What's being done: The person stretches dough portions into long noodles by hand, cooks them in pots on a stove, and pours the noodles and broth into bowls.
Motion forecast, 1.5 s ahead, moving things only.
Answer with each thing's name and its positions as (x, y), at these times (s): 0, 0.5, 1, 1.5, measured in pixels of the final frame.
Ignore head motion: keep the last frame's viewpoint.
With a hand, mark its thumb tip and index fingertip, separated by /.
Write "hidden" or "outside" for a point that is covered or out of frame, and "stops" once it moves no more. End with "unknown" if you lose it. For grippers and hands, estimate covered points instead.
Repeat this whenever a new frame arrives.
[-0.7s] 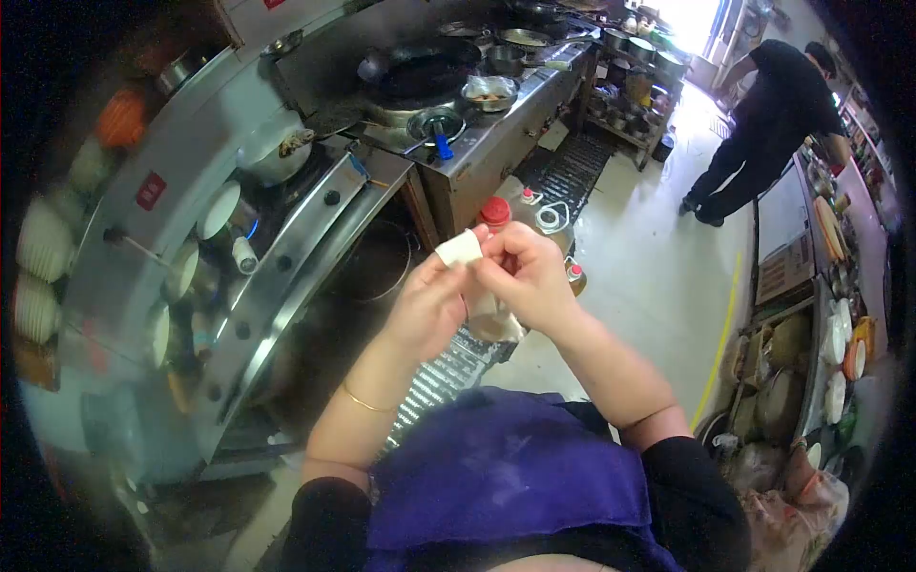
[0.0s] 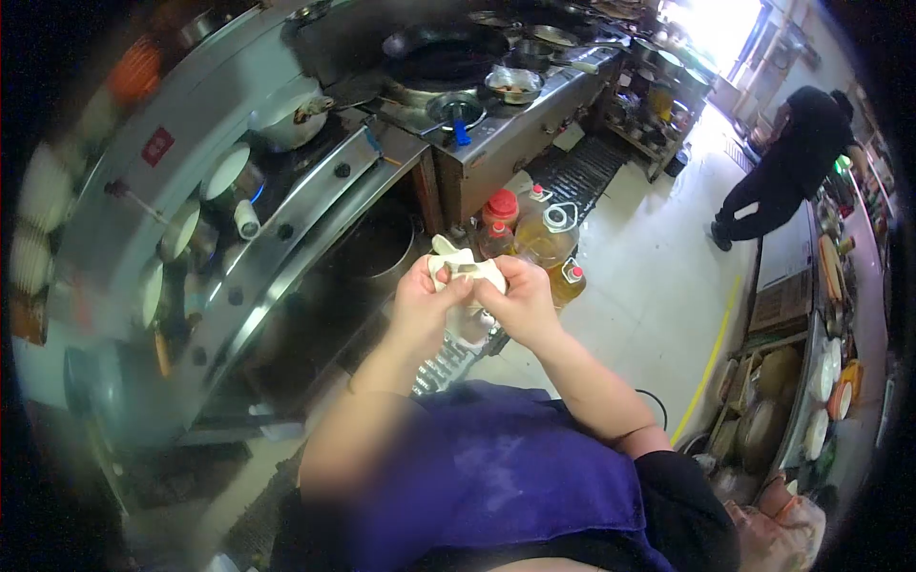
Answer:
pale noodle dough: (464, 266) (448, 294) (384, 330) (209, 213)
left hand: (458, 277)/(456, 272) (174, 333)/(177, 326) (85, 359)/(105, 345) (73, 118)/(90, 116)
right hand: (482, 284)/(474, 273) (696, 249)/(693, 253) (643, 205)/(643, 209) (212, 39)/(218, 42)

